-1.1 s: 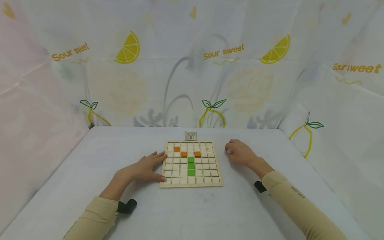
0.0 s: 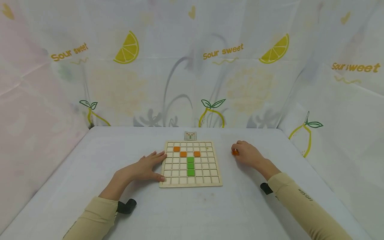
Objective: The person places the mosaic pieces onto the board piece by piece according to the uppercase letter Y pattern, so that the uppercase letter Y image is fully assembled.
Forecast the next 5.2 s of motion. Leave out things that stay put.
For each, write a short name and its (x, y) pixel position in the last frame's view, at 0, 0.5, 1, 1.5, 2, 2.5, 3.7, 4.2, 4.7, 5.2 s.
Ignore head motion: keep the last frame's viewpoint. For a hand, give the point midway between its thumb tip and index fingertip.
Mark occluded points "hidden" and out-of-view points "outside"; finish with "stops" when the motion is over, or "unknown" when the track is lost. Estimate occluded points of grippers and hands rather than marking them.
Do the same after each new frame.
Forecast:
orange mosaic tile: (236, 153) (236, 153) (235, 153) (234, 148) (228, 147) (224, 147) (212, 147) (209, 147) (205, 147) hidden
right hand: (232, 154) (232, 154) (231, 154) (229, 150) (224, 149) (220, 149) (209, 150) (206, 150) (202, 149) unknown

